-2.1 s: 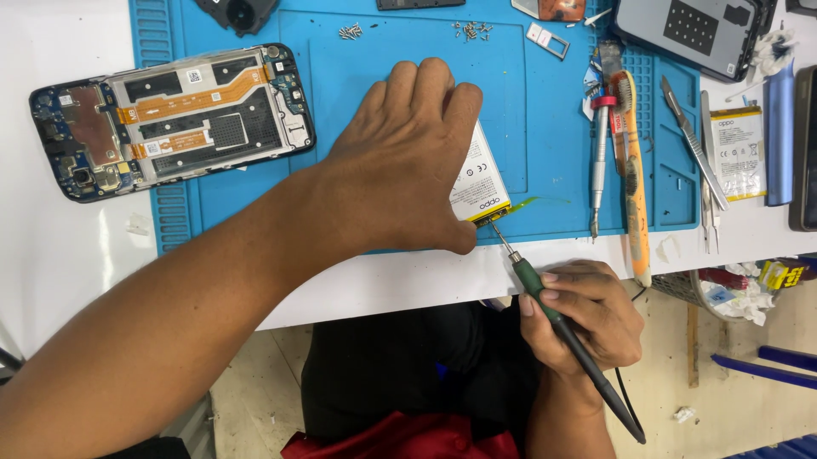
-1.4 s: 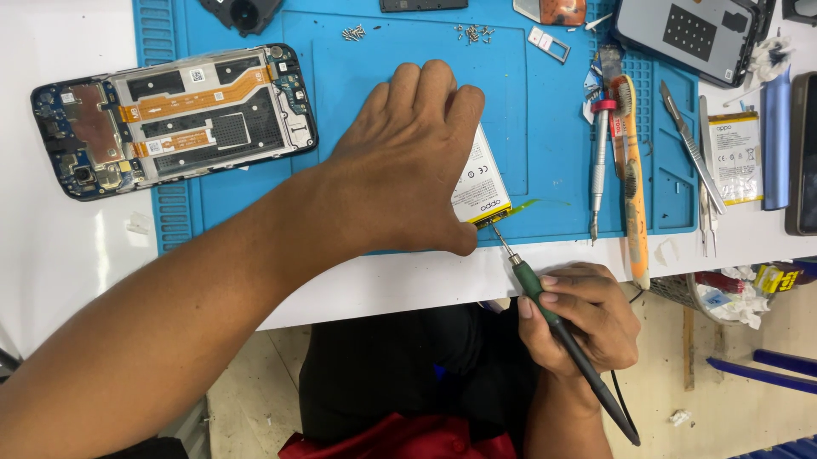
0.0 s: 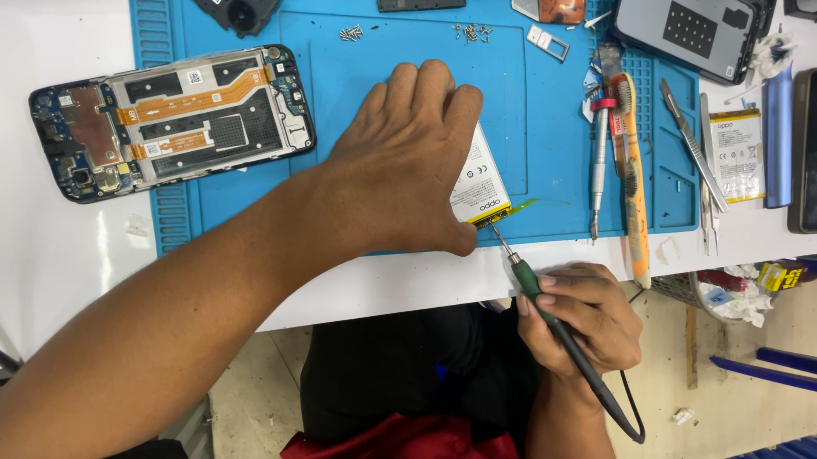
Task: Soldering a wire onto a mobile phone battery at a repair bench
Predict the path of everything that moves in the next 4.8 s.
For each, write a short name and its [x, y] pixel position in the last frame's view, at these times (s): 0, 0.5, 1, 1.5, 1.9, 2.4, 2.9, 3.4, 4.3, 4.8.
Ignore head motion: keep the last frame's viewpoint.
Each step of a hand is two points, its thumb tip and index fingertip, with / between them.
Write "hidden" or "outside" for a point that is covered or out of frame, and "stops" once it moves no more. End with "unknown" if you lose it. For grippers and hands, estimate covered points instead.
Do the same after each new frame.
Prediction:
green and black soldering iron: [560, 330] [561, 330] [561, 330] [561, 330] [561, 329] [562, 330] [562, 330] [562, 330] [573, 331] [580, 330]
left hand: [461, 245]/[460, 133] [461, 245]/[461, 133] [461, 243]/[459, 135] [462, 246]/[461, 133] [462, 245]/[461, 134] [461, 246]/[460, 134] [460, 246]/[459, 134] [461, 246]/[459, 134] [459, 243]/[461, 134] [460, 240]/[469, 110]
right hand: [522, 294]/[540, 304] [523, 294]/[542, 302] [523, 296]/[544, 302] [524, 294]/[543, 302] [525, 295]/[547, 300] [526, 296]/[549, 300] [526, 295]/[550, 299] [525, 296]/[550, 301] [534, 297]/[550, 299] [539, 294]/[558, 296]

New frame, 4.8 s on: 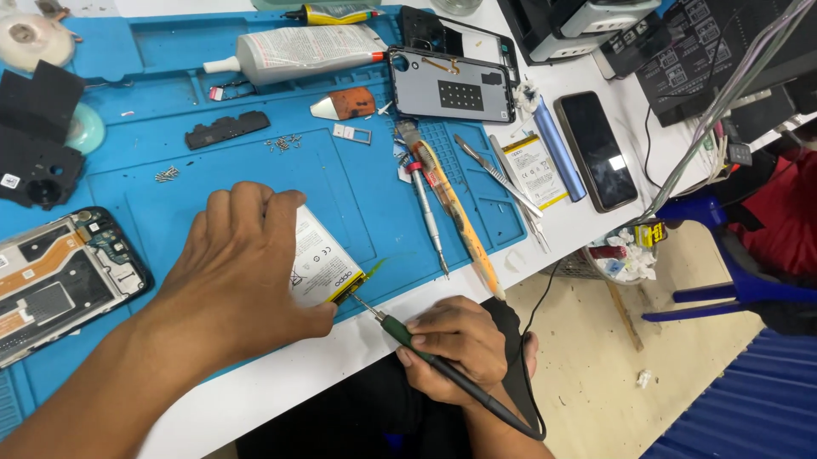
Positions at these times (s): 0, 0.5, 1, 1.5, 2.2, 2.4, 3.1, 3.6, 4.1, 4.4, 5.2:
left hand: [329, 319]/[301, 206] [328, 320]/[297, 197] [327, 318]/[295, 194] [328, 317]/[296, 195] [332, 319]/[302, 209] [332, 319]/[301, 218] stops

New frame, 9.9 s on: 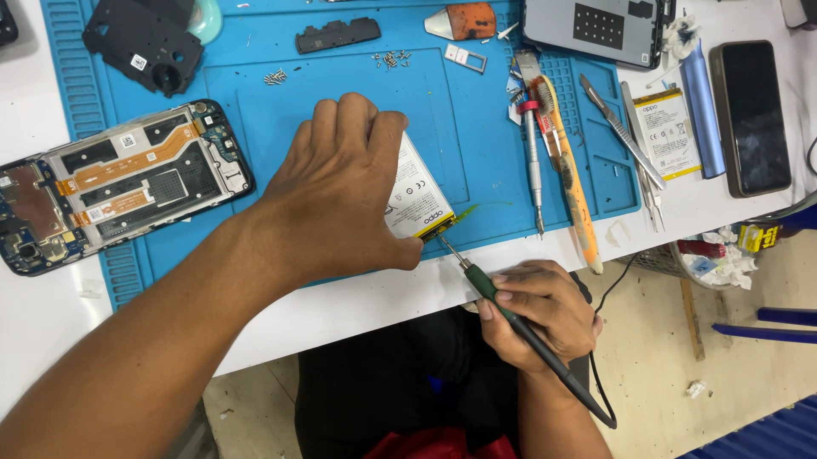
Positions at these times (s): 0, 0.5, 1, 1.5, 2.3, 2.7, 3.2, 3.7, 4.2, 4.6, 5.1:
left hand: [411, 257]/[392, 158] [413, 258]/[397, 151] [413, 257]/[396, 152] [414, 258]/[397, 150] [414, 259]/[397, 152] [414, 258]/[397, 152] [407, 255]/[398, 128] [404, 252]/[392, 120] [414, 254]/[401, 135] [414, 254]/[399, 148] [414, 250]/[402, 132]

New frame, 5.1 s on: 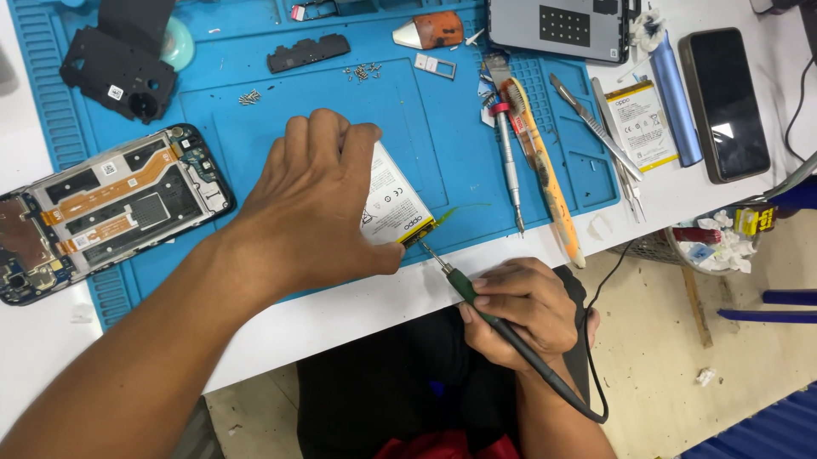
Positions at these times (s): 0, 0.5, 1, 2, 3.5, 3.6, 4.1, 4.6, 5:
left hand: [396, 259]/[377, 144] [395, 261]/[374, 153] [395, 261]/[368, 170] stops

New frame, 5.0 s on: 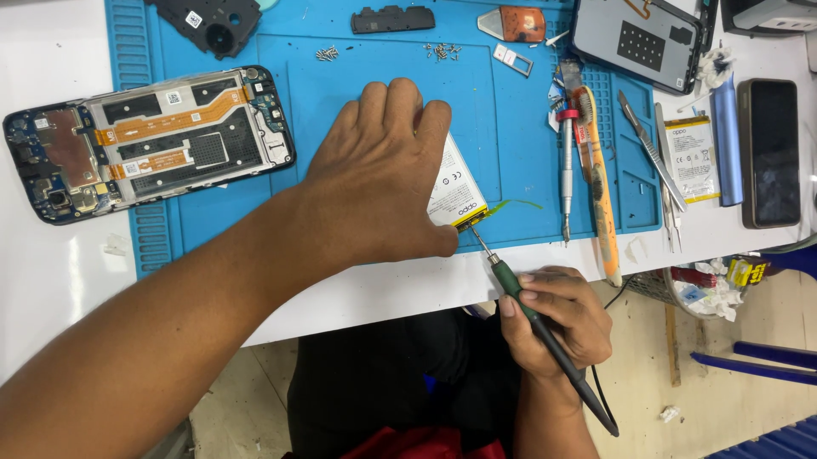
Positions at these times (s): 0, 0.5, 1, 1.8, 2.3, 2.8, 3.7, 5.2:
green and black soldering iron: [541, 329] [540, 329] [541, 328] [536, 332] [531, 335] [518, 344] [515, 348] [530, 341]
right hand: [505, 299]/[525, 300] [505, 300]/[525, 300] [507, 302]/[529, 300] [502, 303]/[523, 303] [498, 306]/[521, 305] [486, 304]/[503, 312] [485, 303]/[496, 314] [495, 307]/[515, 311]

